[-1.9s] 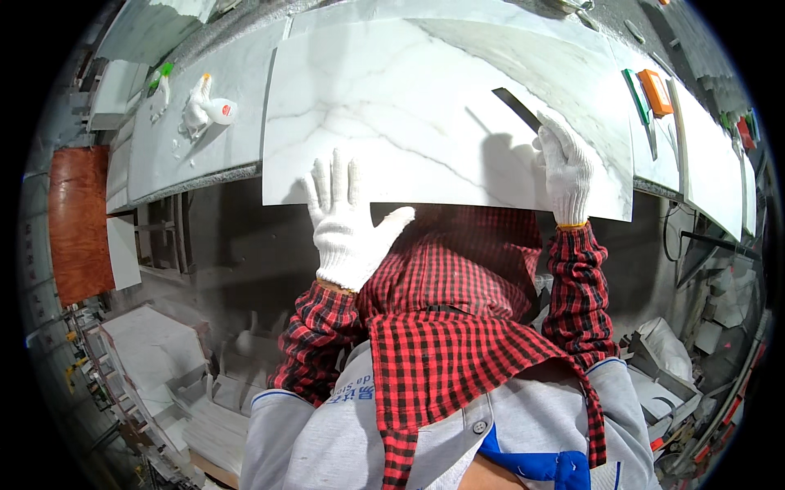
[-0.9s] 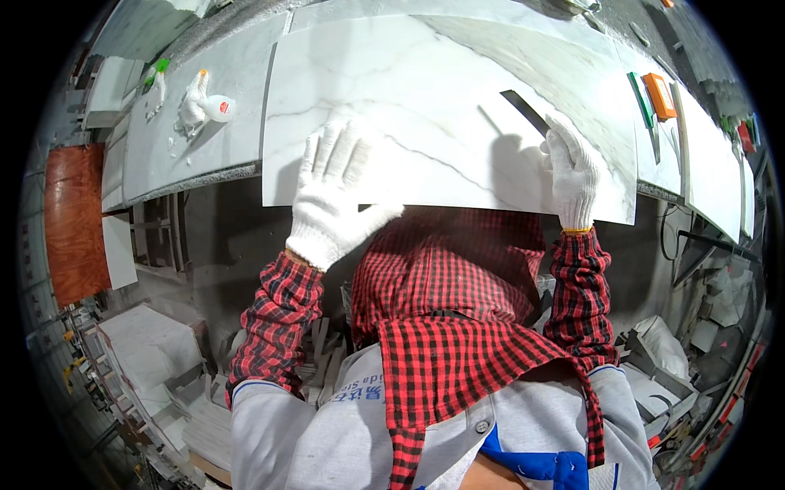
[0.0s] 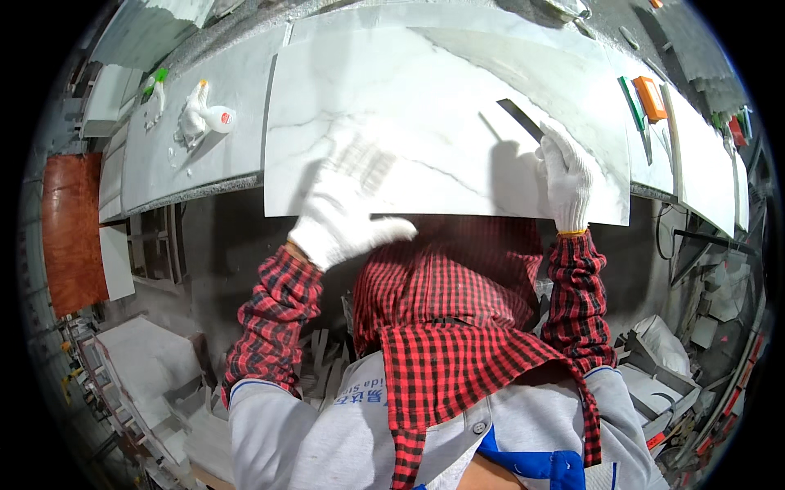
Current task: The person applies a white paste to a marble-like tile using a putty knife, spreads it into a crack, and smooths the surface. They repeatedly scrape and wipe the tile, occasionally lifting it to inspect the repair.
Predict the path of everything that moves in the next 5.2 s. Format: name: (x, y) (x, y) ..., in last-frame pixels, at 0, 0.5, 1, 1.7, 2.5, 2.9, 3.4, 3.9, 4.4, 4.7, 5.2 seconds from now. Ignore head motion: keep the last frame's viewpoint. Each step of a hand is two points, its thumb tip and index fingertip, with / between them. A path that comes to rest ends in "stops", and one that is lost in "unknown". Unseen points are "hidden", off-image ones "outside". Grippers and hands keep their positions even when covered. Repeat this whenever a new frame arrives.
flat metal putty knife: (522, 120) (439, 107) (341, 97) (417, 131) (424, 179) (467, 148) (409, 171) (389, 185) (389, 190) (390, 192) (389, 204)
left hand: (402, 226)/(387, 150) (193, 164)/(257, 104) (214, 205)/(276, 140) (256, 214)/(260, 182) (352, 235)/(348, 200) (378, 217)/(343, 147) (368, 230)/(358, 161) (368, 213)/(372, 169) (369, 211)/(372, 177) (370, 211)/(375, 177) (370, 216)/(376, 183)
right hand: (545, 142)/(543, 125) (473, 135)/(469, 109) (363, 127)/(355, 109) (441, 153)/(436, 155) (449, 197)/(444, 187) (486, 167)/(483, 160) (433, 172)/(422, 164) (416, 188)/(393, 171) (419, 200)/(391, 176) (425, 205)/(403, 184) (409, 228)/(408, 211)

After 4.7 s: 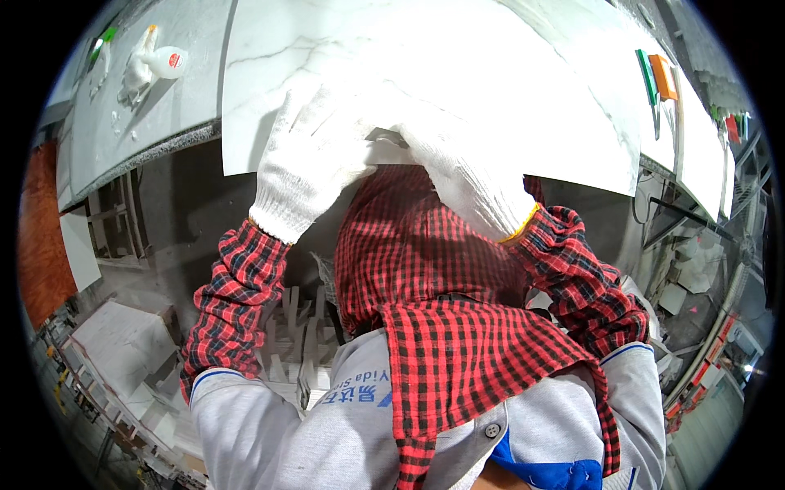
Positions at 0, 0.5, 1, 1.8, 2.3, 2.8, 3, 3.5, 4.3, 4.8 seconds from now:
flat metal putty knife: (388, 137) (385, 151) (391, 217) (411, 142) (426, 141) (440, 141) (451, 132) (403, 116) (334, 98) (447, 12)
left hand: (359, 160)/(368, 118) (358, 167)/(369, 126) (379, 201)/(340, 140) (311, 221)/(308, 184) (366, 231)/(374, 193) (267, 90)/(226, 54) (333, 42)/(293, 7) (220, 38)/(245, 9) (239, 61)/(292, 49) (325, 137)/(268, 59)
right hand: (431, 155)/(406, 129) (409, 182)/(409, 161) (411, 235)/(404, 211) (433, 175)/(432, 149) (430, 246)/(411, 223) (477, 165)/(462, 137) (483, 153)/(470, 128) (440, 129)/(422, 104) (357, 92)/(345, 90) (477, 11)/(460, 12)

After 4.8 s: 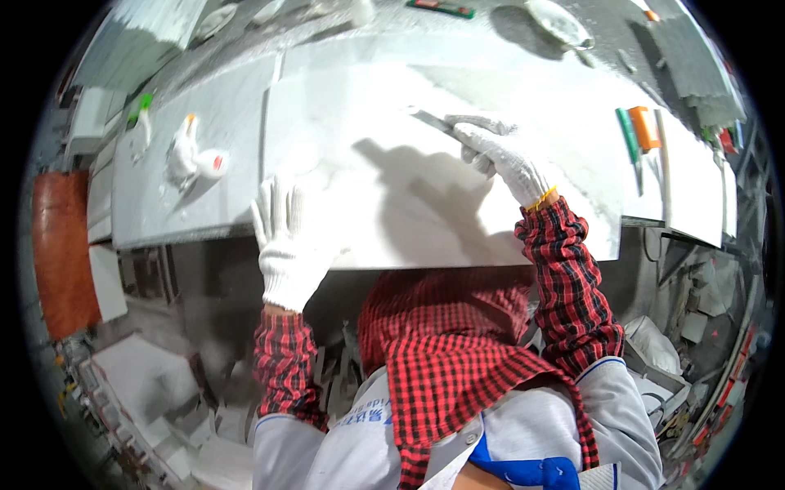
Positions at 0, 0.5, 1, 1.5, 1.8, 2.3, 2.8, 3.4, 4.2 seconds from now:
flat metal putty knife: (437, 124) (543, 72) (377, 178) (439, 76) (557, 27) (562, 45) stops
white veined marble tile: (439, 163) (439, 163) (439, 163) (439, 163) (439, 163) (439, 163) (439, 163) (439, 163) (452, 202)
left hand: (347, 239)/(297, 182) (341, 215)/(284, 158) (372, 218)/(295, 183) (370, 214)/(327, 167) (385, 212)/(366, 168) (243, 257)/(259, 249) (246, 245)/(263, 239) (232, 232)/(259, 236) (244, 243)/(256, 256)
right hand: (458, 125)/(448, 121) (561, 79)/(552, 75) (401, 171)/(388, 168) (481, 78)/(469, 74) (577, 32)/(571, 33) (580, 69)/(576, 60) (269, 202)/(275, 156) (596, 179)/(619, 162) (599, 273)/(600, 269)

